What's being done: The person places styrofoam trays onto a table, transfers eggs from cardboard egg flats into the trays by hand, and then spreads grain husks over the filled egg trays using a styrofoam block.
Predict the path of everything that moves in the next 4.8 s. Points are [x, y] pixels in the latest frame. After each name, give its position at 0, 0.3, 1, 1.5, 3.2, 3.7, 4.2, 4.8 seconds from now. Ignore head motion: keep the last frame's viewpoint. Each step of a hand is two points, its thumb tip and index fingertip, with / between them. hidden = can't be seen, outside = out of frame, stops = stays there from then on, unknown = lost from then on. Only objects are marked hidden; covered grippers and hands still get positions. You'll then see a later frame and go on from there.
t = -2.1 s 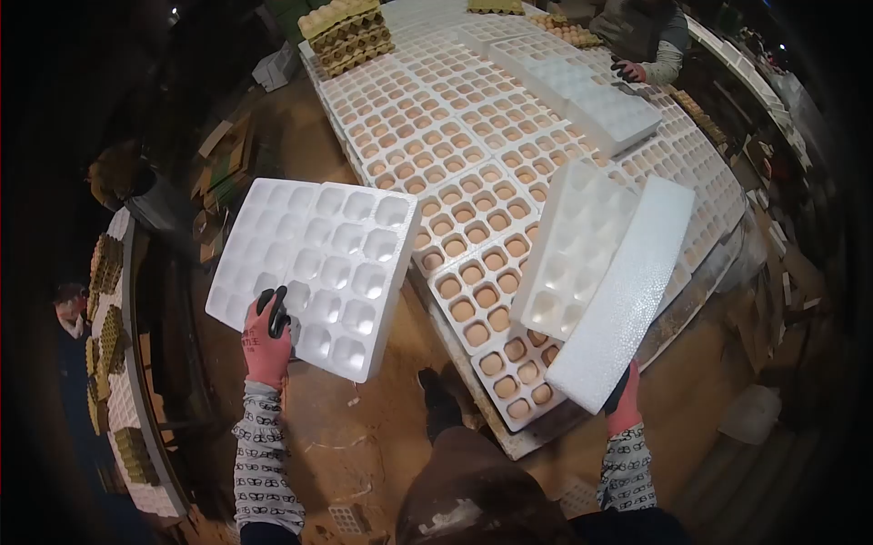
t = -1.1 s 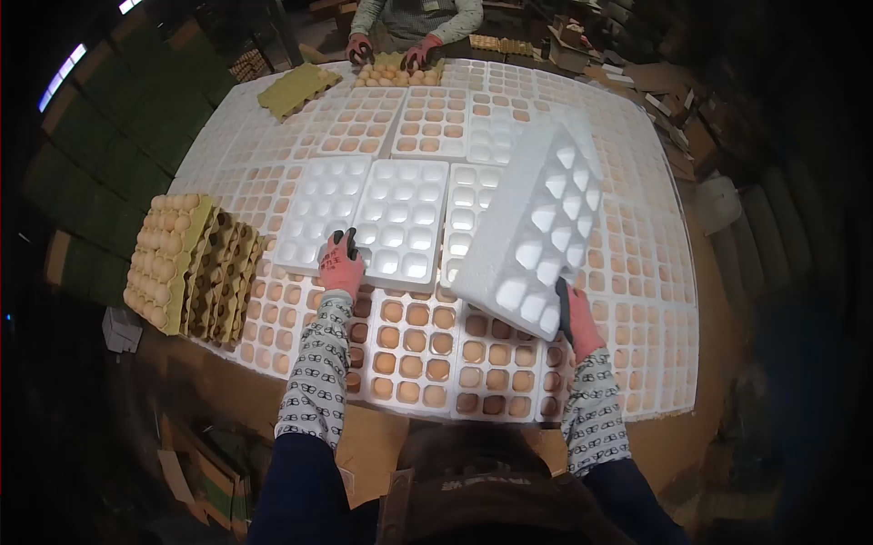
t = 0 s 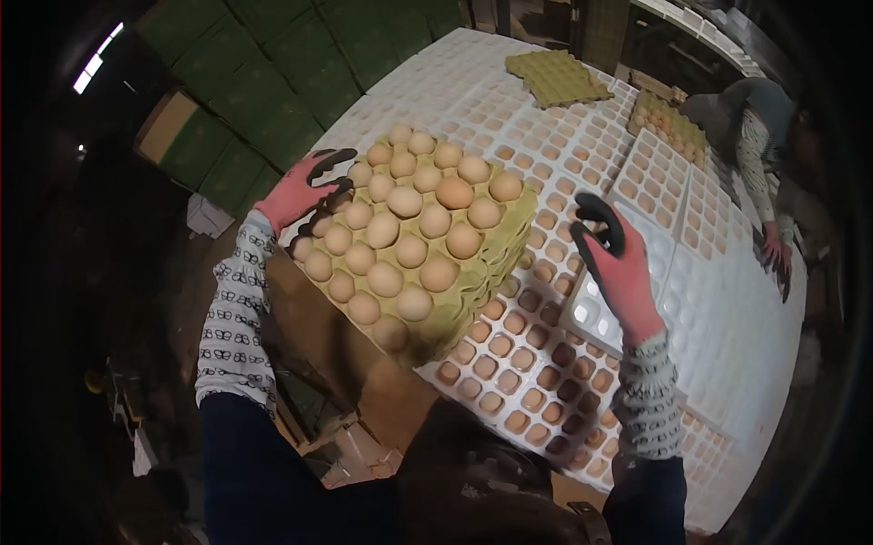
handful of brown eggs: hidden [325, 150] [402, 121] [628, 203] hidden hidden hidden hidden
handful of brown eggs: [506, 187] [527, 161] [455, 135] [675, 282] hidden hidden hidden hidden
handful of brown eggs: hidden hidden hidden hidden [387, 130] [388, 105] [565, 165] [617, 277]
handful of brown eggs: hidden hidden hidden hidden [444, 186] [439, 197] [618, 342] [671, 307]
left hand: [343, 195]/[351, 161] [328, 154]/[332, 138] [384, 141]/[409, 113] [634, 186]/[630, 194] [399, 130]/[409, 126] [393, 117]/[415, 99] [569, 158]/[580, 160] [619, 310]/[624, 278]
right hand: [582, 238]/[586, 202] [541, 164]/[537, 145] [455, 159]/[465, 134] [676, 281]/[678, 273] [459, 181]/[466, 162] [439, 229]/[443, 190] [629, 332]/[627, 321] [671, 304]/[672, 292]

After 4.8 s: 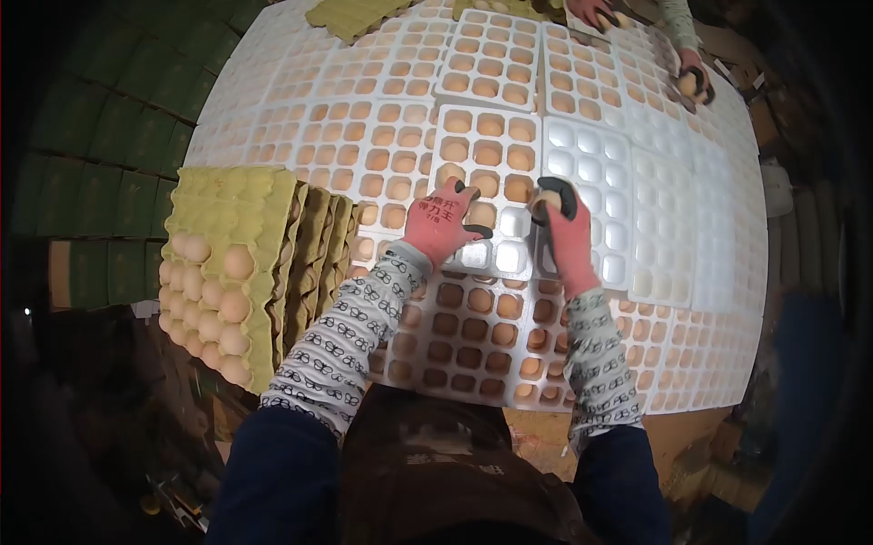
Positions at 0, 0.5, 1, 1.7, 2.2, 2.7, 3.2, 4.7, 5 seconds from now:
handful of brown eggs: hidden [156, 265] [148, 261] [178, 239] [515, 254] [464, 251] hidden hidden hidden
handful of brown eggs: hidden [209, 275] [210, 312] [235, 296] [579, 264] [587, 264] hidden hidden hidden
left hand: [479, 231]/[472, 191] [290, 352]/[284, 312] [153, 254]/[167, 231] [173, 253]/[176, 224] [493, 263]/[502, 241] [466, 252]/[465, 214] [315, 425]/[322, 407] [140, 276]/[142, 240] [143, 281]/[145, 254]
right hand: [542, 202]/[540, 184] [333, 235]/[336, 183] [212, 322]/[217, 283] [219, 292]/[244, 279] [589, 269]/[596, 247] [608, 282]/[616, 256] [445, 191]/[452, 149] [186, 335]/[178, 306] [180, 305]/[203, 300]

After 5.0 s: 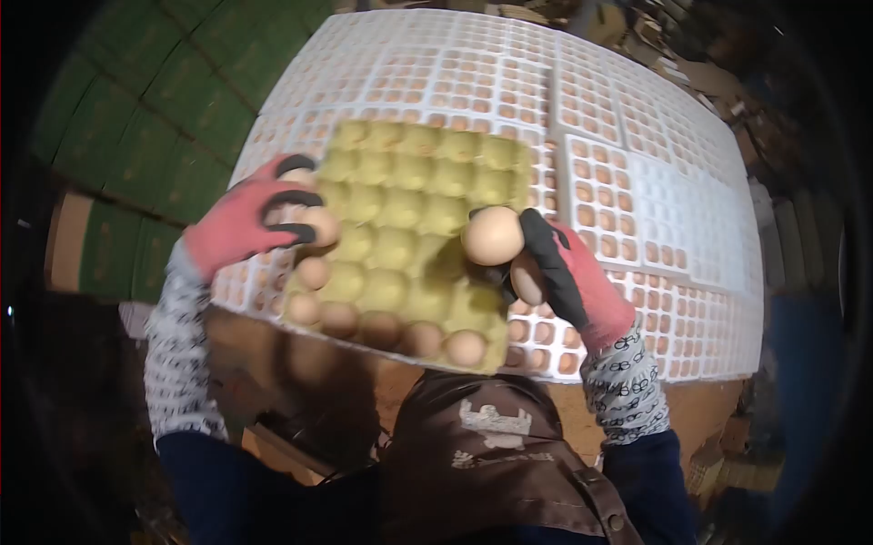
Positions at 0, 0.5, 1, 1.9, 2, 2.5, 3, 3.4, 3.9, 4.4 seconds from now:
handful of brown eggs: [306, 211] [678, 224] [670, 197] hidden hidden hidden hidden hidden hidden hidden
handful of brown eggs: [505, 251] [690, 230] [674, 229] hidden hidden hidden hidden hidden hidden hidden
handful of brown eggs: hidden hidden hidden [321, 303] [326, 303] [302, 299] [243, 251] [294, 243] [657, 176] [660, 167]
handful of brown eggs: hidden hidden hidden [480, 339] [523, 318] [392, 310] [540, 276] [657, 290] [666, 190] [677, 181]
left hand: [297, 234]/[310, 197] [683, 209]/[670, 220] [681, 191]/[678, 180] [329, 344]/[338, 290] [335, 343]/[346, 295] [293, 336]/[294, 292] [227, 237]/[253, 206] [288, 272]/[303, 224] [665, 172]/[655, 169] [671, 163]/[668, 152]
right hand: [524, 230]/[492, 243] [696, 233]/[693, 225] [687, 218]/[690, 202] [498, 350]/[485, 301] [513, 318]/[499, 286] [411, 339]/[397, 293] [544, 270]/[524, 244] [661, 296]/[668, 259] [677, 188]/[673, 182] [684, 181]/[684, 168]

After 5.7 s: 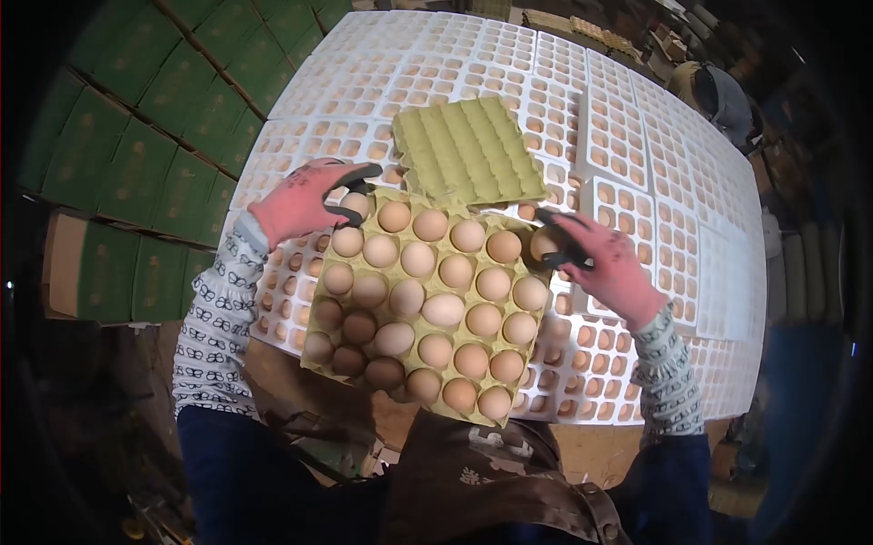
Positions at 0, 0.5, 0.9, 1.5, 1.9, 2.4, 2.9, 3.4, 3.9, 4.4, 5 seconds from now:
handful of brown eggs: [355, 206] [365, 189] [436, 207] [712, 257] [715, 242] hidden hidden hidden hidden hidden hidden
handful of brown eggs: [546, 245] [548, 219] [581, 224] [736, 261] [739, 259] hidden hidden hidden hidden hidden hidden
handful of brown eggs: hidden hidden hidden hidden hidden hidden [463, 270] [435, 282] [489, 277] [623, 258] [718, 286]
handful of brown eggs: hidden hidden hidden hidden hidden hidden [537, 294] [544, 297] [537, 333] [620, 333] [736, 295]
left hand: [349, 207]/[364, 166] [375, 206]/[387, 176] [416, 234]/[437, 193] [711, 248]/[703, 246] [718, 241]/[717, 228] [725, 253]/[730, 233] [451, 290]/[478, 236] [437, 311]/[453, 261] [481, 289]/[495, 254] [635, 245]/[623, 240] [714, 298]/[718, 280]
right hand: [566, 260]/[560, 212] [532, 228]/[524, 190] [597, 206]/[573, 236] [738, 268]/[740, 255] [743, 252]/[738, 244] [711, 269]/[712, 259] [544, 313]/[545, 253] [541, 302]/[550, 273] [550, 343]/[551, 291] [612, 351]/[610, 324] [736, 300]/[736, 291]

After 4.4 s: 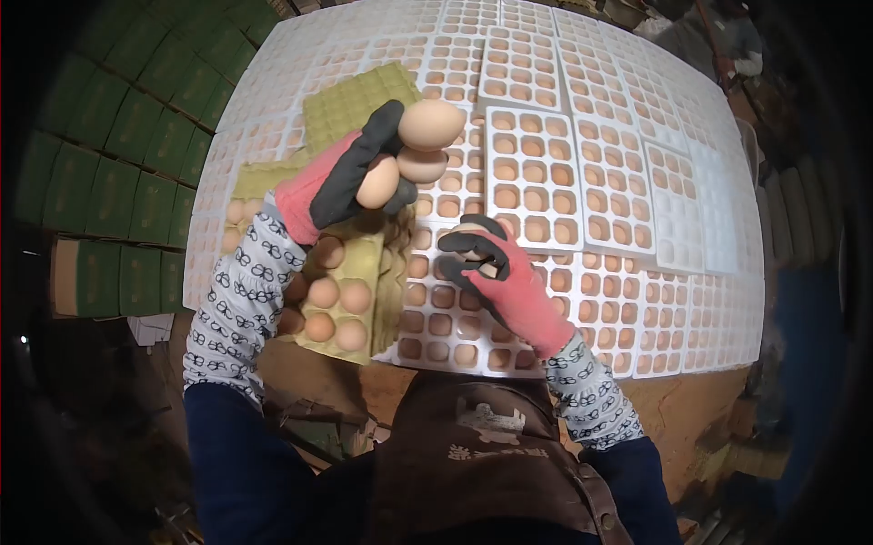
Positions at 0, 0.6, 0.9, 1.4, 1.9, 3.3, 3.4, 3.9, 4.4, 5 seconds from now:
handful of brown eggs: [412, 153] [677, 204] [682, 197] [689, 223] hidden hidden hidden hidden hidden hidden
handful of brown eggs: [472, 248] [706, 215] [712, 215] [691, 210] hidden hidden hidden hidden hidden hidden
handful of brown eggs: hidden hidden hidden hidden [262, 312] [312, 162] [490, 193] [681, 243] [669, 125] hidden
handful of brown eggs: hidden hidden hidden hidden hidden [575, 306] [657, 307] [705, 240] [693, 139] hidden
left hand: [399, 130]/[426, 137] [675, 218]/[676, 198] [681, 218]/[685, 200] [700, 234]/[706, 216] [280, 339]/[272, 295] [323, 146]/[356, 149] [495, 165]/[511, 184] [683, 257]/[682, 232] [672, 126]/[670, 120] [266, 270]/[258, 245]
right hand: [462, 270]/[458, 239] [707, 219]/[706, 209] [714, 202]/[705, 198] [699, 210]/[694, 198] [399, 262]/[390, 212] [590, 308]/[589, 280] [660, 307]/[664, 285] [706, 244]/[705, 224] [690, 147]/[696, 133] [611, 107]/[602, 85]

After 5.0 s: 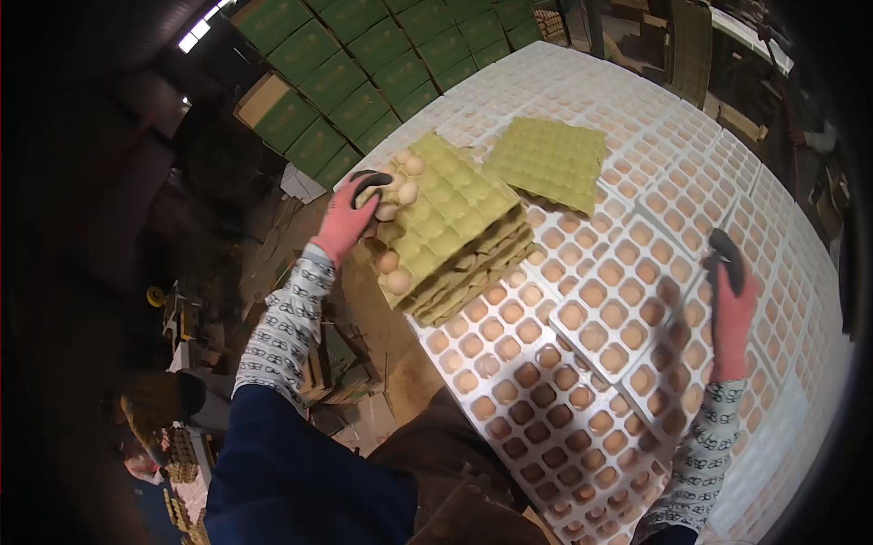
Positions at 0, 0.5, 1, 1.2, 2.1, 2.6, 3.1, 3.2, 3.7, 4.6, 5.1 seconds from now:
handful of brown eggs: [368, 195] [350, 165] [362, 149] [399, 149] [800, 392] [791, 407] hidden hidden hidden hidden hidden
handful of brown eggs: hidden [397, 188] [405, 153] [396, 174] [804, 404] [794, 437] hidden hidden hidden hidden hidden
handful of brown eggs: hidden hidden hidden hidden hidden hidden hidden hidden hidden [325, 190] [354, 195]
handful of brown eggs: hidden hidden hidden hidden hidden hidden hidden hidden hidden [392, 228] [403, 270]
left hand: [383, 200]/[391, 183] [348, 166]/[357, 154] [360, 145]/[379, 135] [387, 158]/[404, 138] [806, 386]/[798, 395] [786, 426]/[797, 404] [739, 474]/[759, 461] [725, 475]/[747, 464] [642, 453]/[670, 431] [332, 191]/[342, 183] [346, 215]/[363, 190]
right hand: [712, 268]/[720, 244] [397, 186]/[417, 162] [400, 148]/[412, 133] [387, 184]/[399, 172] [806, 411]/[812, 405] [796, 438]/[806, 427] [824, 352]/[834, 346] [819, 340]/[828, 334] [794, 388]/[804, 375] [387, 209]/[400, 207] [390, 289]/[406, 259]

